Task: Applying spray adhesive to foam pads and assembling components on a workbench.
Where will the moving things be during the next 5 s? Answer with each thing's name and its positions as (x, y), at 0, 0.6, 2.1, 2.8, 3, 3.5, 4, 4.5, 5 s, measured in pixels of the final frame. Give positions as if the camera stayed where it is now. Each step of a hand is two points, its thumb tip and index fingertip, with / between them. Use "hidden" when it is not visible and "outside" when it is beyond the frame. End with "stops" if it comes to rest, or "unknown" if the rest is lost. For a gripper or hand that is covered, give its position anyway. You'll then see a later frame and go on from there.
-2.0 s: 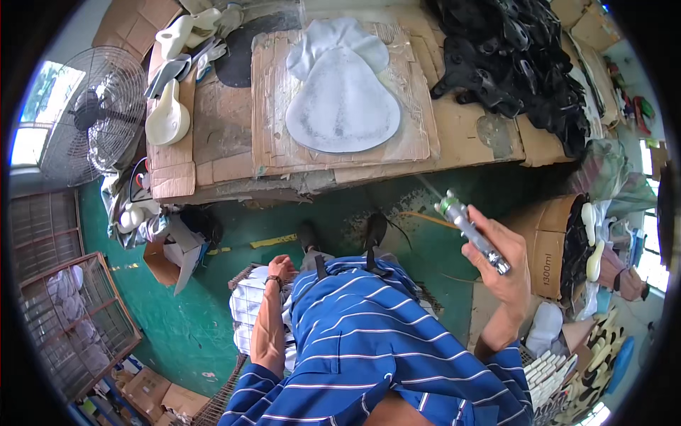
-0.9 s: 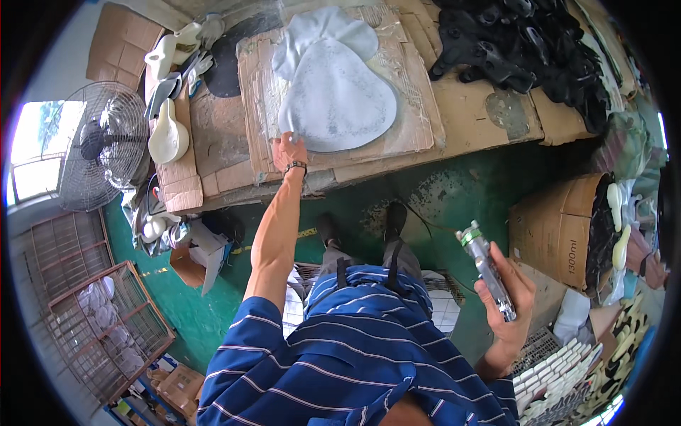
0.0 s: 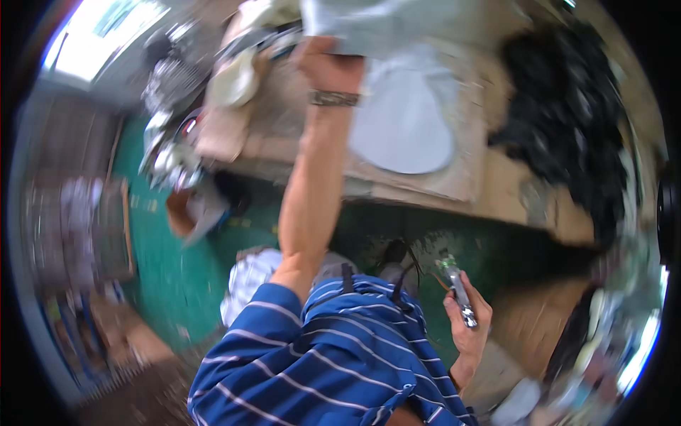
metal spray gun: (458, 290) (433, 291) (306, 299) (316, 305) (336, 314) (438, 336) (495, 382) (491, 385) (481, 391)
grey saddle-shaped fabric cover: (367, 23) (233, 418) (212, 348) (229, 341) stops
left hand: (327, 41)/(334, 7) (295, 325)/(285, 314) (242, 354)/(242, 351) (267, 342)/(271, 349) (292, 306)/(288, 309) (323, 290)/(323, 284) (308, 265)/(309, 261) (309, 280)/(310, 275) (305, 274)/(307, 274)
right hand: (447, 299)/(461, 274) (432, 304)/(421, 279) (310, 312)/(305, 290) (317, 319)/(318, 299) (335, 322)/(329, 304) (429, 348)/(431, 317) (474, 391)/(505, 372) (472, 395)/(503, 374) (468, 398)/(496, 376)

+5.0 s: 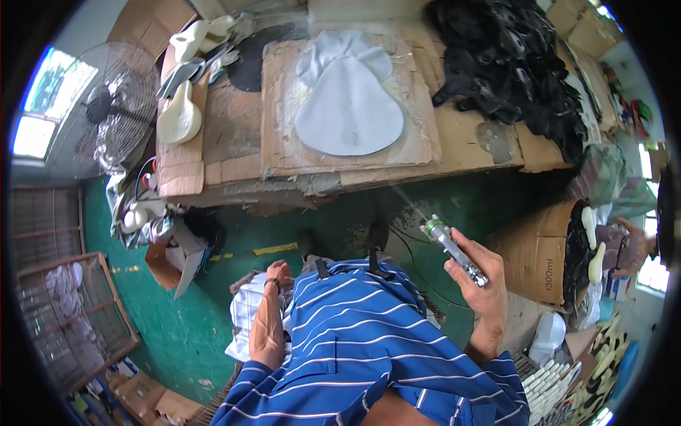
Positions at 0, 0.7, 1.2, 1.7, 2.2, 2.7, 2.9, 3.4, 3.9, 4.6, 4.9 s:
metal spray gun: (453, 248) (452, 190) (457, 197) (460, 227) (453, 254) (471, 272) (470, 260) (460, 237) (380, 267) (337, 299) (379, 247)
grey saddle-shaped fabric cover: (349, 111) (349, 111) (349, 111) (349, 111) (349, 111) (355, 111) (358, 109) (263, 162) (262, 375) (293, 387) (293, 387)
left hand: (284, 262)/(286, 261) (279, 267)/(284, 265) (283, 255)/(282, 251) (283, 258)/(283, 255) (291, 176)/(288, 170) (301, 146)/(292, 139) (309, 129)/(306, 129) (246, 184)/(249, 174) (272, 380)/(261, 375) (320, 306)/(316, 308) (292, 287)/(284, 284)
right hand: (447, 262)/(455, 227) (444, 202)/(453, 164) (449, 213)/(458, 176) (454, 243)/(464, 200) (447, 268)/(458, 231) (463, 282)/(477, 252) (462, 271)/(474, 244) (456, 251)/(451, 226) (386, 278)/(365, 258) (345, 310)/(324, 293) (389, 265)/(374, 235)

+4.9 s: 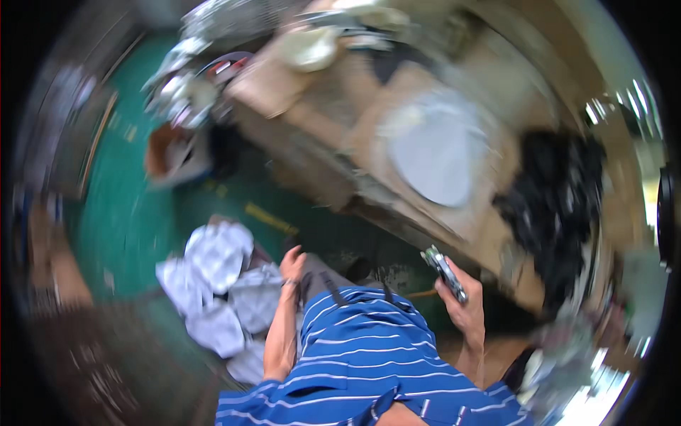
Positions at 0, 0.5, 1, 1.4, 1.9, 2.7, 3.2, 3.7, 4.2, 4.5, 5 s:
metal spray gun: (444, 273) (521, 328) (524, 324) (529, 335) (542, 292) (541, 311) (539, 331) (508, 355) (508, 342) (484, 308) (408, 272)
grey saddle-shaped fabric cover: (433, 158) (433, 158) (433, 158) (433, 158) (433, 158) (433, 158) (433, 158) (446, 184) (471, 176) (406, 191) (240, 322)
left hand: (306, 255)/(300, 247) (302, 269)/(303, 266) (329, 241)/(327, 235) (314, 254)/(312, 250) (330, 242)/(327, 238) (336, 242)/(335, 238) (386, 208)/(386, 202) (420, 178)/(421, 169) (461, 166)/(466, 161) (383, 215)/(390, 185) (237, 358)/(225, 346)
right hand: (441, 288)/(447, 264) (514, 334)/(531, 314) (515, 332)/(534, 309) (521, 341)/(536, 323) (532, 297)/(552, 278) (529, 319)/(551, 298) (530, 339)/(547, 318) (498, 363)/(524, 339) (500, 345)/(513, 330) (479, 317)/(481, 297) (413, 282)/(401, 264)

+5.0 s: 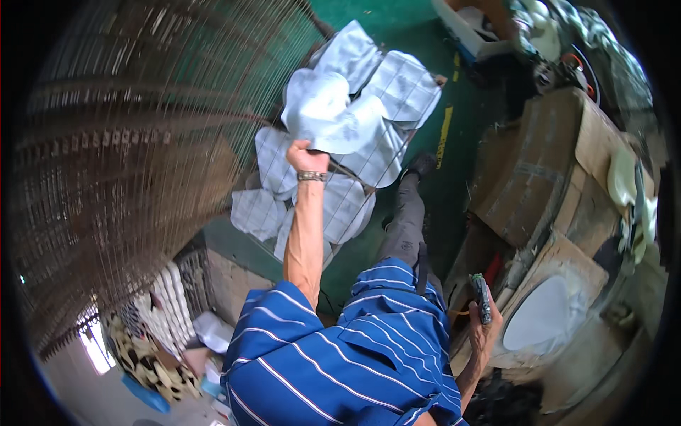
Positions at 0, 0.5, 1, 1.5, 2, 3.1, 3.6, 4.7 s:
metal spray gun: (481, 298) (475, 292) outside outside outside outside outside (458, 408)
grey saddle-shaped fabric cover: (338, 126) (278, 153) hidden hidden hidden hidden hidden hidden
left hand: (303, 142)/(306, 122) (333, 182)/(325, 189) (412, 188)/(413, 177) (445, 195)/(446, 192) (436, 205)/(434, 203) (463, 221)/(470, 205) (528, 269)/(536, 266) (572, 293)/(578, 296)
right hand: (473, 307)/(485, 288) (466, 302)/(479, 281) (452, 417)/(465, 419) outside outside outside outside (451, 405)/(456, 404)

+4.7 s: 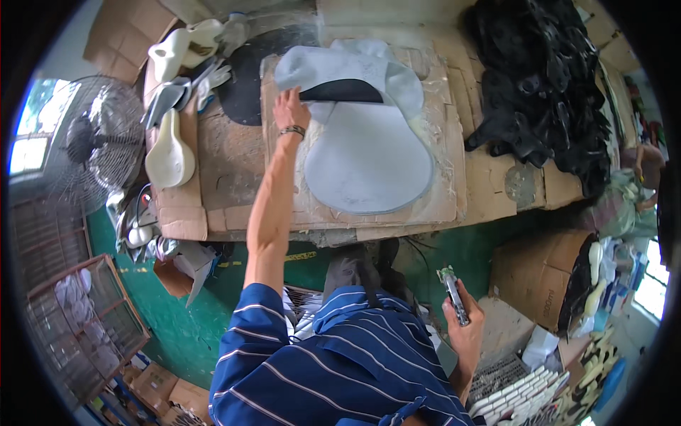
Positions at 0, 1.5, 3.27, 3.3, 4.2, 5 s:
metal spray gun: (453, 294) (446, 174) stops
dirty work glove with blue cuff: (235, 33) (235, 33) (250, 34) (258, 32) (353, 152) (417, 116)
left hand: (301, 105)/(299, 90) (222, 103)/(216, 102) (249, 26)/(245, 23) (257, 33)/(254, 29) (345, 199)/(343, 189) (343, 203)/(344, 190)
right hand: (448, 305)/(459, 282) (444, 247)/(453, 228) (382, 174)/(385, 157) (381, 166)/(382, 152) (350, 172)/(350, 166) (399, 135)/(396, 129)

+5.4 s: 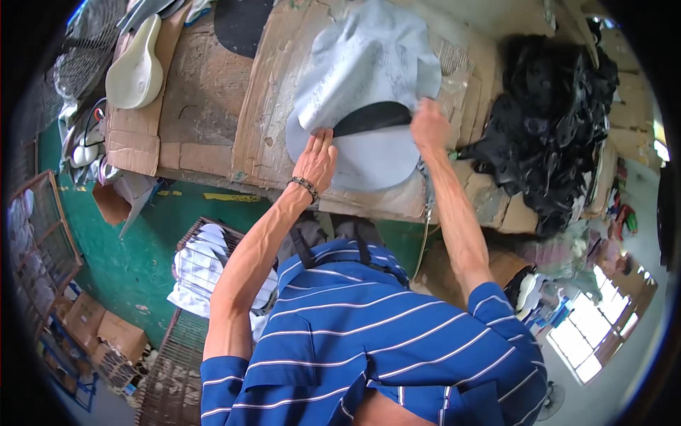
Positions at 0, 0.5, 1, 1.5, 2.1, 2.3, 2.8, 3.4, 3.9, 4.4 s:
grey saddle-shaped fabric cover: (356, 85) (356, 85) (356, 85) (356, 85) (359, 85) (357, 90) (365, 91) (357, 120) (353, 122) (370, 97)
dirty work glove with blue cuff: (426, 109) (443, 119) (498, 129) hidden hidden hidden hidden hidden hidden hidden
left hand: (324, 162)/(327, 150) (331, 159)/(331, 148) (337, 157)/(337, 145) (338, 155)/(339, 141) (331, 149)/(337, 138) (321, 150)/(323, 138) (318, 125)/(321, 127) (312, 145)/(298, 134) (309, 152)/(297, 142) (309, 85)/(310, 89)
right hand: (409, 111)/(411, 103) (438, 115)/(442, 106) (524, 113)/(507, 111) (512, 10)/(511, 4) (387, 118)/(383, 104) (387, 116)/(382, 112) (406, 147)/(402, 144) (399, 175)/(397, 172) (392, 182)/(390, 179) (429, 116)/(426, 108)

